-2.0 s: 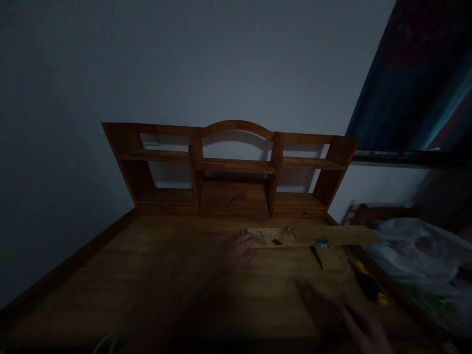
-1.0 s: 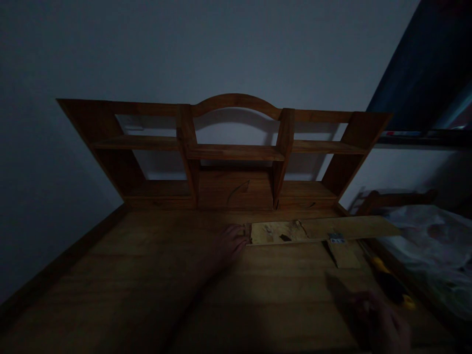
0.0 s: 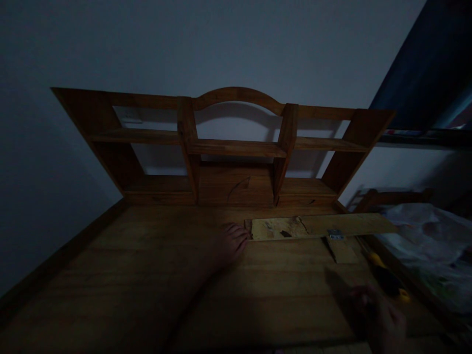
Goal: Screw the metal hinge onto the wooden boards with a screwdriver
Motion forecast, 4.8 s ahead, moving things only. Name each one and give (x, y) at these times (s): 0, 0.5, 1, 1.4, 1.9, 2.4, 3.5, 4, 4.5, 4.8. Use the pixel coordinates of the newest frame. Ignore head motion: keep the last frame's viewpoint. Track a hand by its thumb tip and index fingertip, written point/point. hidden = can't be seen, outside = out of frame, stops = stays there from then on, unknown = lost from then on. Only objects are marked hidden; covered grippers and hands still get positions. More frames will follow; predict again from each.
right hand: (364, 291)/(356, 295) (369, 291)/(359, 296) (368, 291)/(357, 296) (368, 290)/(357, 295) (363, 286)/(355, 294) (363, 288)/(356, 290) (361, 289)/(353, 288) (360, 288)/(349, 290) (359, 286)/(349, 295) (357, 285)/(345, 294)

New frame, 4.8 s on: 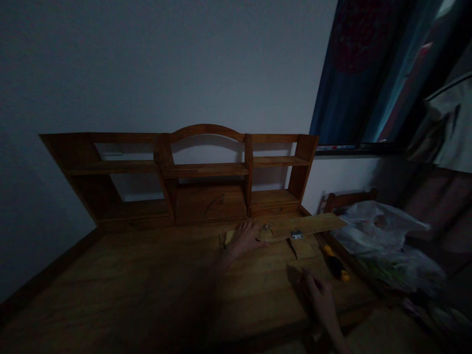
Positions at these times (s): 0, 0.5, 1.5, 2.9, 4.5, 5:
hinged wooden boards: (286, 230) (274, 234) (198, 252) (189, 253) (188, 253) (188, 247)
yellow and black screwdriver: (333, 264) (333, 264) (333, 264) (333, 264) (325, 206) (218, 205)
left hand: (269, 245)/(262, 222) (258, 247)/(253, 227) (177, 266)/(180, 245) (205, 252)/(203, 256) (205, 276)/(219, 253) (204, 276)/(217, 254)
right hand: (305, 271)/(300, 283) (305, 271)/(302, 285) (305, 275)/(303, 272) (309, 275)/(310, 275) (302, 200)/(311, 199) (207, 198)/(215, 202)

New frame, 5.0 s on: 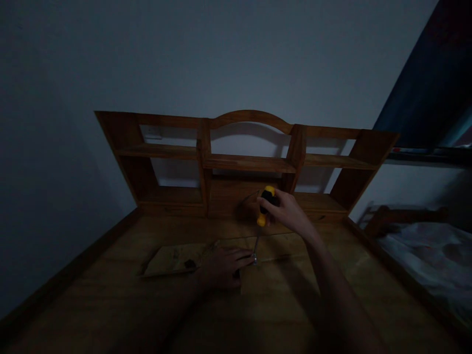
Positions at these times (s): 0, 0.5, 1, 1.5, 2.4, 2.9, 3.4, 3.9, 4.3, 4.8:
yellow and black screwdriver: (265, 206) (261, 213) (262, 211) (262, 211) (260, 213) (260, 216) (259, 216) (259, 216) (258, 217) (263, 219)
right hand: (260, 198)/(264, 203) (256, 207)/(260, 208) (257, 205)/(262, 206) (257, 205)/(262, 206) (256, 211)/(259, 203) (259, 214)/(254, 202) (256, 212)/(250, 204) (258, 213)/(252, 205) stops

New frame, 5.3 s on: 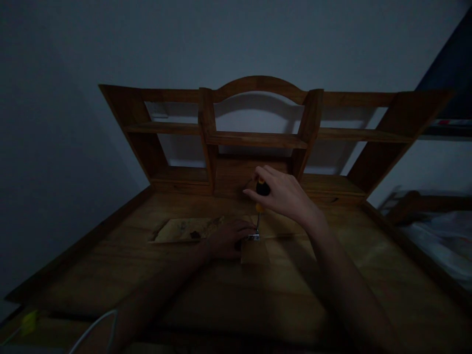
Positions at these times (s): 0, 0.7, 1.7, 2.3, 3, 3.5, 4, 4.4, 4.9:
right hand: (256, 190)/(256, 183) (259, 188)/(257, 180) (260, 188)/(256, 183) (259, 187)/(258, 183) (260, 186)/(254, 172) (258, 189)/(251, 172) (257, 189)/(253, 176) (257, 190)/(253, 179) (258, 190)/(254, 175)

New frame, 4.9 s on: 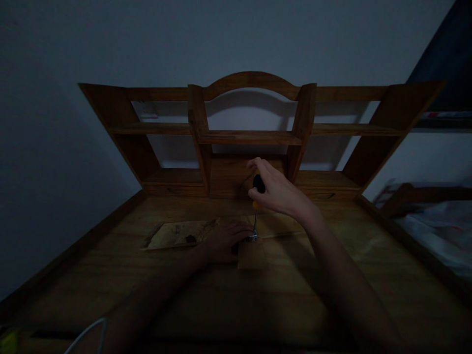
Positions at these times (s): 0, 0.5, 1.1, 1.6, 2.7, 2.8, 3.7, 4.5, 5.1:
right hand: (253, 188)/(248, 172) (252, 186)/(247, 176) (251, 183)/(249, 174) (251, 186)/(244, 172) (252, 183)/(247, 161) (247, 183)/(251, 163) (246, 191)/(241, 174) (252, 185)/(247, 174) (246, 190)/(241, 173)

